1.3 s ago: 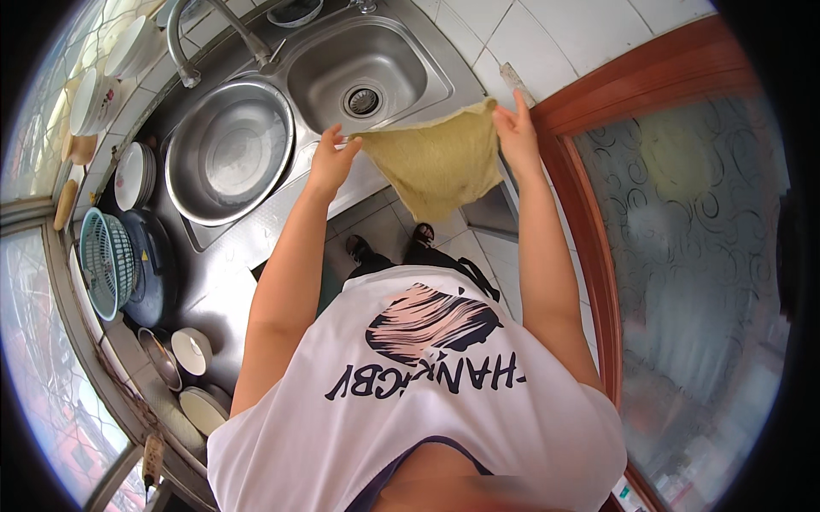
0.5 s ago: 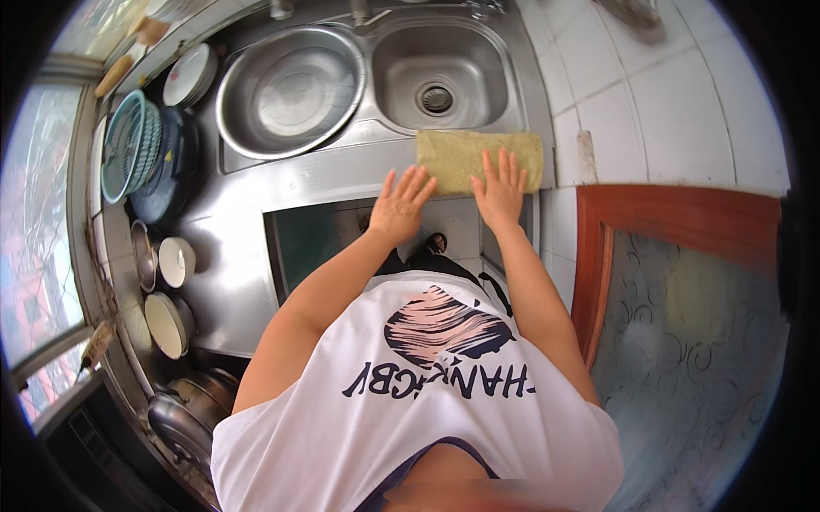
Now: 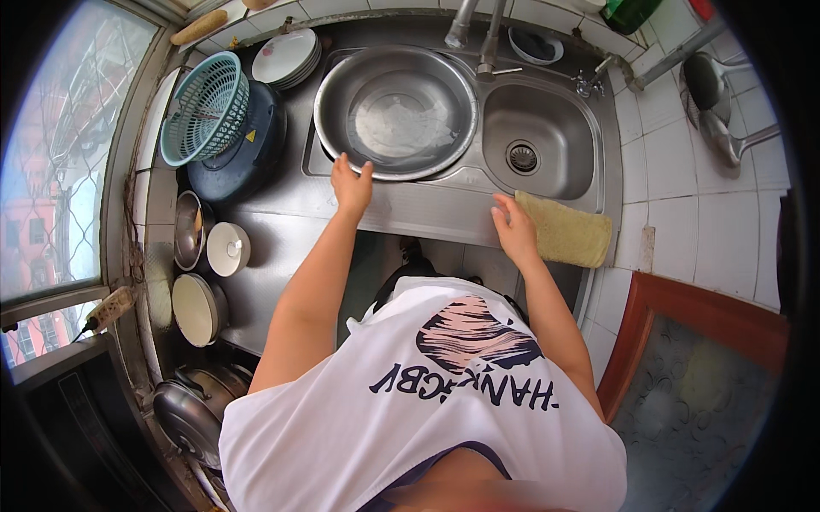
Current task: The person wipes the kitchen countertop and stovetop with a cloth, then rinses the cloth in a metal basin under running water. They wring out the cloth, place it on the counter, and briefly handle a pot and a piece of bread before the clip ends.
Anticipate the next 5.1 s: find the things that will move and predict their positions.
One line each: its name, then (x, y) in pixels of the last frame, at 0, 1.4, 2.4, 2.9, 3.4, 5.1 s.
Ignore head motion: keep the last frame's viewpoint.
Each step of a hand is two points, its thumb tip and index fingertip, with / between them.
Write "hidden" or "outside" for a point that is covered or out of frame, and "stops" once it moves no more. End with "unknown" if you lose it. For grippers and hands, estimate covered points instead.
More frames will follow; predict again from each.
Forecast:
large steel basin: (396, 113) (381, 112) (360, 56) (344, 71) (339, 77) (390, 112)
left hand: (372, 164)/(346, 153) (347, 144)/(316, 118) (384, 134)/(380, 73) (383, 152)/(372, 86) (380, 161)/(364, 92) (379, 186)/(380, 184)
right hand: (494, 211)/(497, 198) (447, 182)/(444, 189) (361, 180)/(361, 196) (364, 187)/(365, 203) (367, 185)/(365, 203) (425, 190)/(429, 205)

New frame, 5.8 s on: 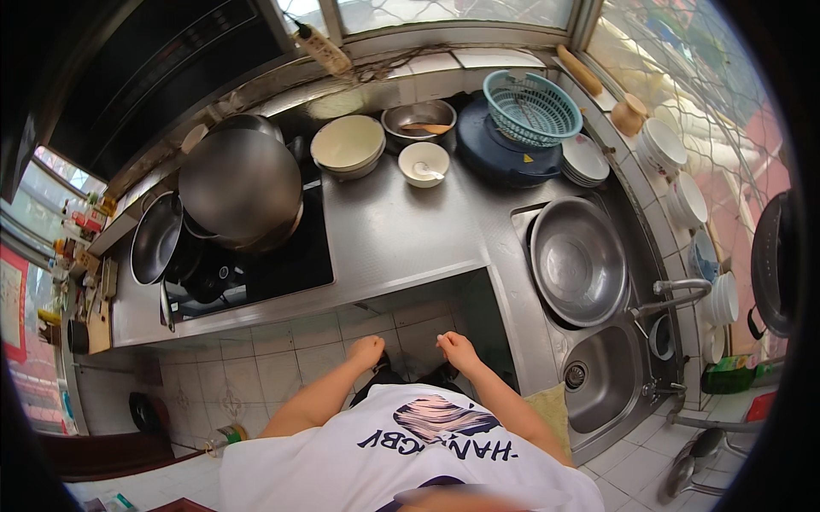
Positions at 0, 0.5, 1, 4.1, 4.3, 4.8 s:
left hand: (381, 341)/(379, 348) (272, 413)/(278, 417) (272, 442)/(273, 445) (165, 444)/(170, 444) (160, 437)/(165, 437) (105, 394)/(104, 394)
right hand: (438, 337)/(438, 347) (297, 358)/(302, 364) (154, 373)/(149, 368) (35, 370)/(31, 367) (42, 345)/(42, 344) (85, 355)/(88, 352)

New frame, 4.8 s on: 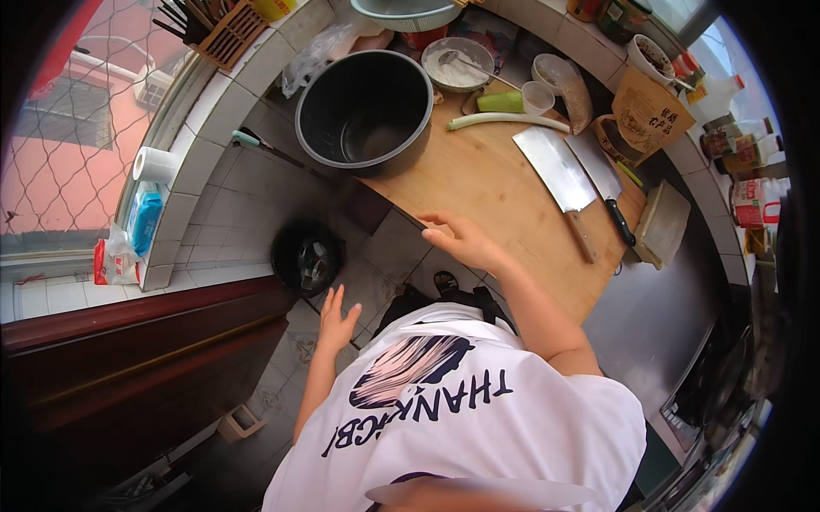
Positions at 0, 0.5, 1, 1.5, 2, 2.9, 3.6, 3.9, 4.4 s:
black inner cooker pot: (365, 113) (365, 113) (366, 121) (271, 156) (484, 143) (635, 322) stops
piece of bread: hidden hidden hidden (428, 88) (428, 88) (428, 88) (434, 93) (423, 102) (469, 217)
left hand: (358, 308)/(339, 287) (318, 171)/(299, 151) (308, 151)/(300, 128) (217, 201)/(207, 177) (400, 139)/(407, 102) (617, 290)/(621, 265) (437, 107)/(426, 73) (422, 120)/(424, 92) (453, 236)/(479, 206)
right hand: (428, 235)/(424, 216) (422, 155)/(448, 131) (401, 161)/(435, 137) (329, 197)/(339, 161) (496, 237)/(533, 222) (610, 384)/(613, 377) (496, 262)/(505, 252) (471, 251)/(474, 241) (458, 239)/(481, 236)

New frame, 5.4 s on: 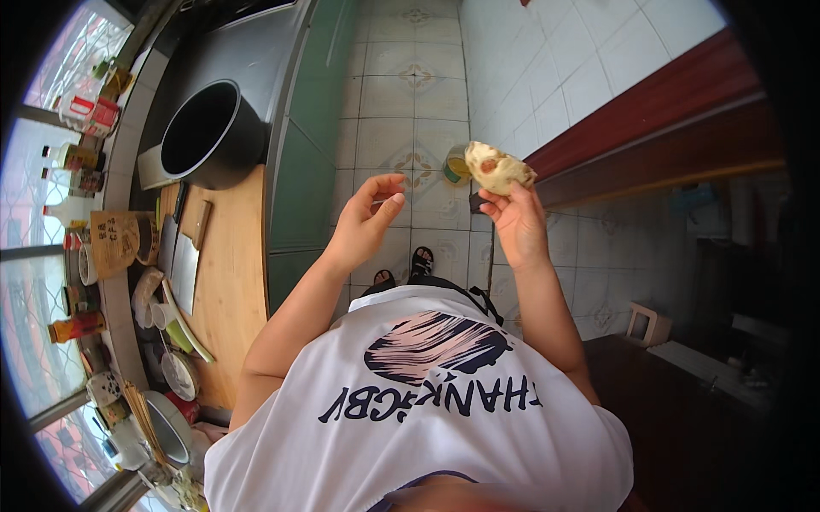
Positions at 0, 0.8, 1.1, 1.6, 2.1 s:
piece of bread: (497, 168) (552, 267) (548, 279) (619, 289) (667, 328)
left hand: (398, 199)/(401, 182) (442, 224)/(451, 218) (477, 252)/(484, 246) (574, 267)/(576, 262) (649, 299)/(645, 298)
right hand: (513, 184)/(503, 169) (532, 279)/(561, 259) (530, 292)/(562, 276) (592, 300)/(616, 290) (643, 331)/(654, 329)

